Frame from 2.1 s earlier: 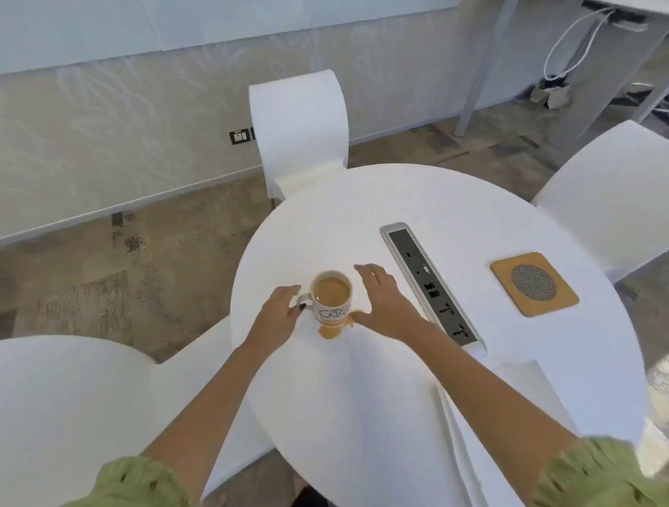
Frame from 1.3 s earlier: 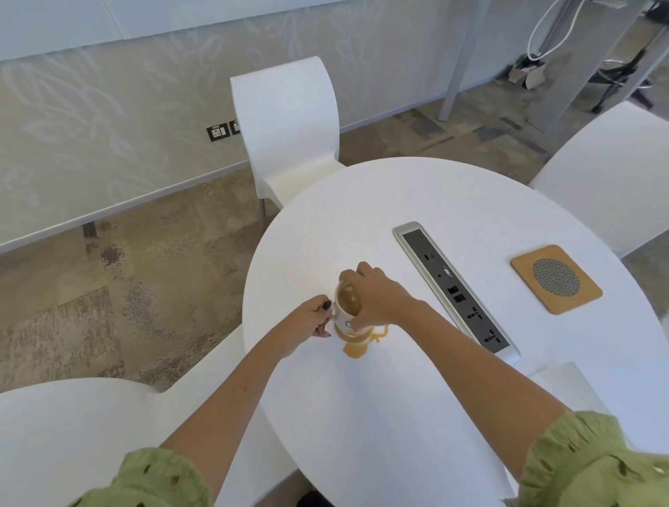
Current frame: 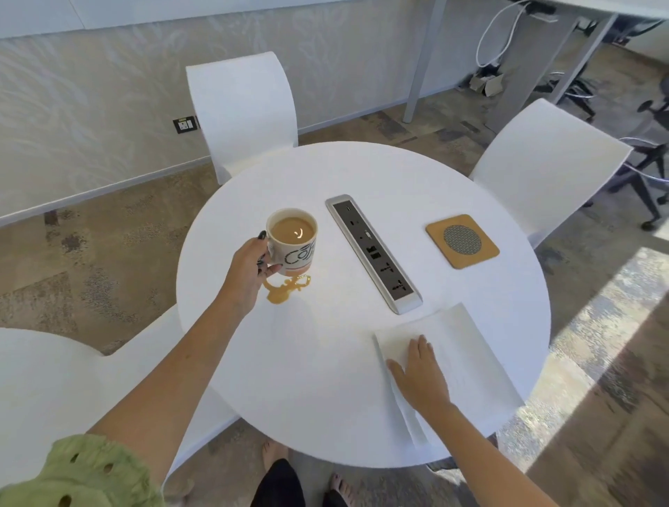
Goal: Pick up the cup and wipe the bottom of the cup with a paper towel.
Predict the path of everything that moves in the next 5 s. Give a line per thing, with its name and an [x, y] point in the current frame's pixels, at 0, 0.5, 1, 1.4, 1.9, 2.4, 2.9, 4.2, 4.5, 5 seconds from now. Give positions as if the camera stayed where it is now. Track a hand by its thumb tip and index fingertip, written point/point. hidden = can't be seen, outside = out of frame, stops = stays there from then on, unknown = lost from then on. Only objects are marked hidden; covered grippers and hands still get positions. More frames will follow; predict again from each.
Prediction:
white coffee mug with orange base: [292, 241] [293, 243] [289, 238] [276, 220] [256, 198] [232, 179] [238, 153] [266, 149] [267, 145] [269, 140]
white paper towel: [453, 366] [458, 370] [451, 347] [440, 295] [396, 243] [344, 229] [297, 229] [252, 217] [275, 214] [296, 211]
left hand: [266, 242]/[265, 252] [265, 239]/[266, 252] [263, 236]/[262, 247] [250, 220]/[245, 231] [230, 196]/[223, 209] [210, 173]/[202, 187] [212, 144]/[202, 161] [237, 148]/[232, 159] [237, 142]/[231, 157] [236, 132]/[229, 151]
right hand: [394, 359]/[416, 338] [403, 376]/[415, 344] [444, 326]/[437, 330] [442, 281]/[441, 269] [426, 223]/[395, 228] [364, 211]/[361, 202] [303, 209]/[314, 199] [284, 213]/[273, 195] [301, 210]/[291, 193] [324, 208]/[315, 180]

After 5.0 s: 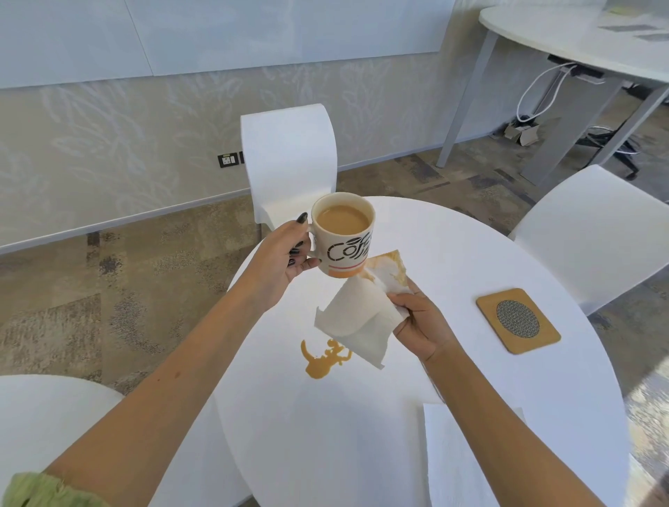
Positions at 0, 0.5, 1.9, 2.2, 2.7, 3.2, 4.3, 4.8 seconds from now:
white coffee mug with orange base: [343, 234] [338, 238] [353, 238] [356, 245] [353, 249] [343, 247] [368, 248] [361, 240]
white paper towel: [363, 308] [383, 313] [355, 307] [343, 320] [323, 327] [358, 329] [351, 302] [335, 298]
left hand: [307, 219]/[299, 242] [303, 225]/[295, 245] [316, 223]/[310, 243] [320, 232]/[315, 250] [319, 237]/[313, 258] [309, 236]/[303, 256] [333, 237]/[327, 254] [326, 227]/[318, 249]
right hand: [385, 296]/[379, 266] [387, 299]/[384, 290] [375, 289]/[363, 275] [364, 303]/[353, 291] [340, 305]/[333, 295] [373, 303]/[358, 299] [364, 277]/[356, 259] [350, 272]/[342, 255]

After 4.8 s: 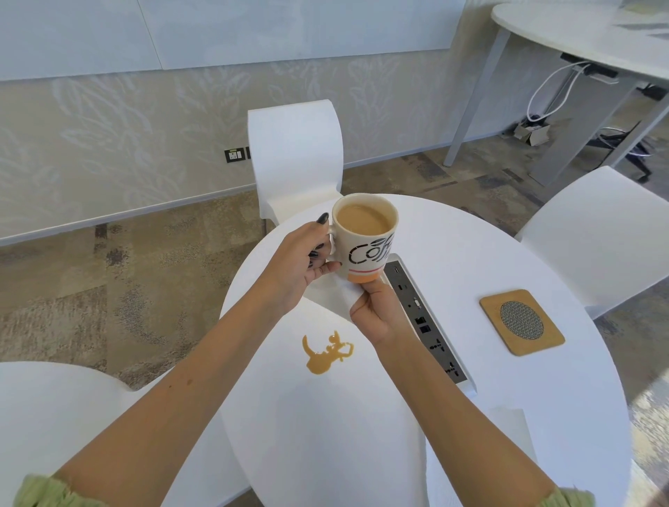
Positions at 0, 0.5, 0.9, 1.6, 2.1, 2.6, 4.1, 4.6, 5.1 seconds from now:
white coffee mug with orange base: [364, 236] [357, 242] [349, 240] [344, 244] [354, 246] [361, 246] [368, 248] [370, 258] [372, 262]
white paper towel: [337, 294] [335, 308] [384, 312] [390, 310] [372, 306] [386, 294] [372, 295] [376, 302] [388, 301]
left hand: [329, 222]/[320, 244] [320, 226]/[315, 245] [313, 223]/[307, 245] [308, 229]/[299, 251] [315, 236]/[309, 253] [323, 233]/[318, 253] [330, 231]/[321, 253] [331, 235]/[324, 256] [333, 238]/[325, 261]
right hand: [353, 268]/[345, 251] [341, 294]/[336, 283] [384, 306]/[377, 296] [398, 309]/[394, 297] [403, 309]/[376, 300] [386, 285]/[381, 270] [376, 255]/[350, 241] [372, 263]/[360, 253] [373, 269]/[355, 257]

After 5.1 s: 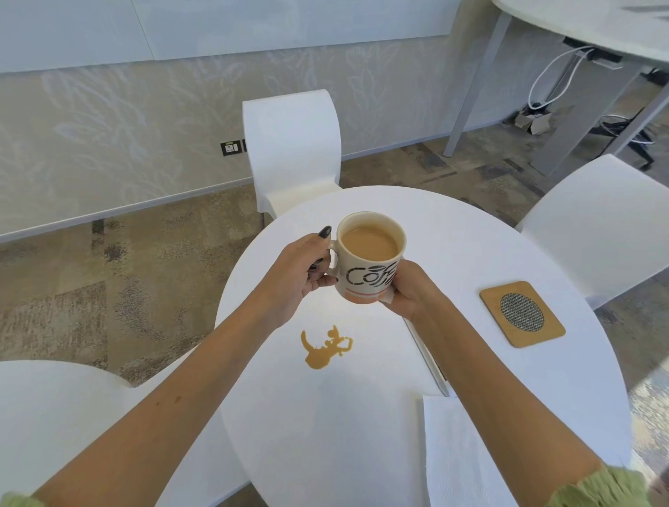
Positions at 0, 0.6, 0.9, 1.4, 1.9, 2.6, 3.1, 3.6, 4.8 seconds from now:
white coffee mug with orange base: [369, 256] [363, 247] [364, 239] [356, 237] [354, 236] [346, 238] [338, 258] [330, 253] [326, 271]
white paper towel: [387, 296] [379, 291] [398, 249] [389, 246] [332, 280] [393, 267] [403, 249] [387, 236] [367, 248]
left hand: [329, 233]/[321, 256] [322, 227]/[313, 251] [325, 220]/[317, 241] [316, 221]/[311, 242] [316, 219]/[305, 245] [308, 220]/[296, 246] [304, 247]/[297, 265] [304, 249]/[300, 261] [303, 274]/[308, 277]
right hand: [371, 264]/[352, 252] [382, 267]/[374, 258] [367, 266]/[370, 240] [356, 267]/[357, 245] [340, 276]/[335, 256] [391, 285]/[377, 265] [397, 266]/[392, 256] [372, 242]/[363, 241] [354, 253]/[346, 252]

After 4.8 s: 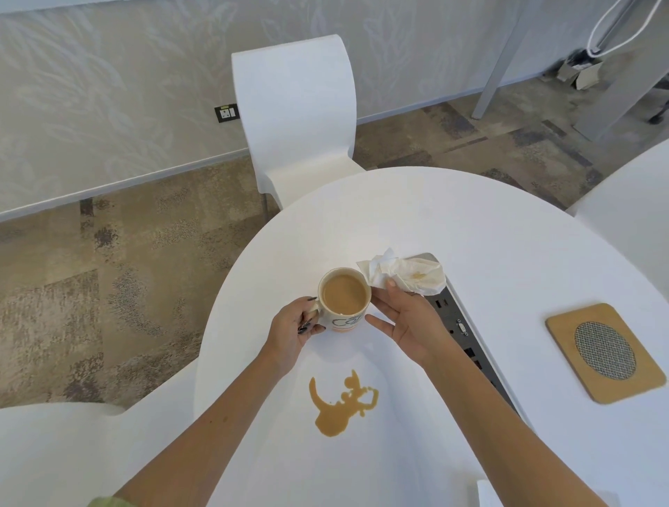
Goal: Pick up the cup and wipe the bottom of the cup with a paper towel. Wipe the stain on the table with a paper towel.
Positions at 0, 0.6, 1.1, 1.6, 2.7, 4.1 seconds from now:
white paper towel: [402, 273] [406, 316] [376, 360] [334, 402] [331, 391] [344, 400]
left hand: [312, 304]/[319, 312] [300, 311]/[302, 314] [257, 408]/[247, 390] [249, 439]/[239, 394] stops
right hand: [384, 281]/[371, 276] [409, 340]/[410, 352] [392, 402]/[380, 385] [347, 444]/[337, 428] [346, 394]/[336, 387] [358, 416]/[344, 402]

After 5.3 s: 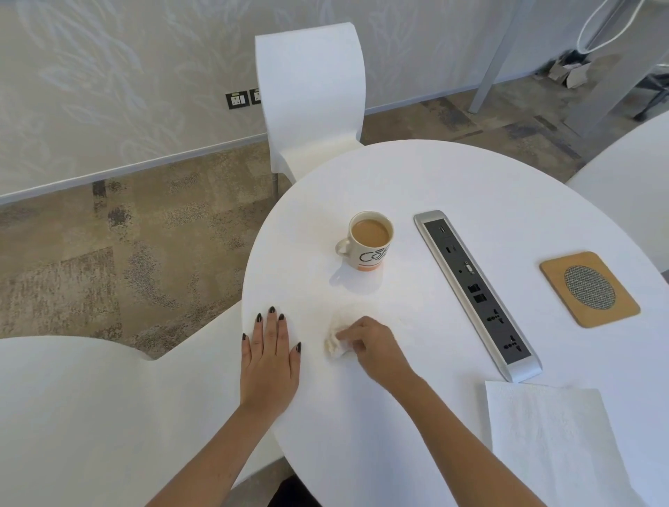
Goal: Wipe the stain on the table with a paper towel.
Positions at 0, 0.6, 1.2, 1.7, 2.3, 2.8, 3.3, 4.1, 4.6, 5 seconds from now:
white paper towel: [340, 337] [430, 340] [471, 373] [469, 387] [331, 354] [311, 349] [312, 346] [294, 331] stops
white paper towel: [557, 443] [557, 443] [557, 443] [557, 443] [536, 458] [489, 454] [478, 450] [422, 299] [373, 294] [347, 328]
left hand: [294, 340]/[279, 322] [337, 339]/[357, 324] [450, 397]/[469, 383] [462, 389]/[474, 394] [327, 362]/[336, 361] [307, 357]/[312, 356] [309, 354]/[311, 348] [294, 337]/[297, 326] [292, 327]/[299, 328] [292, 331]/[299, 323]
right hand: [357, 344]/[339, 340] [436, 342]/[427, 316] [460, 375]/[454, 355] [490, 405]/[485, 393] [572, 444]/[589, 449] [481, 417]/[487, 426] [498, 431]/[518, 438] [453, 335]/[433, 314] [377, 325]/[350, 298] [351, 364]/[326, 344]

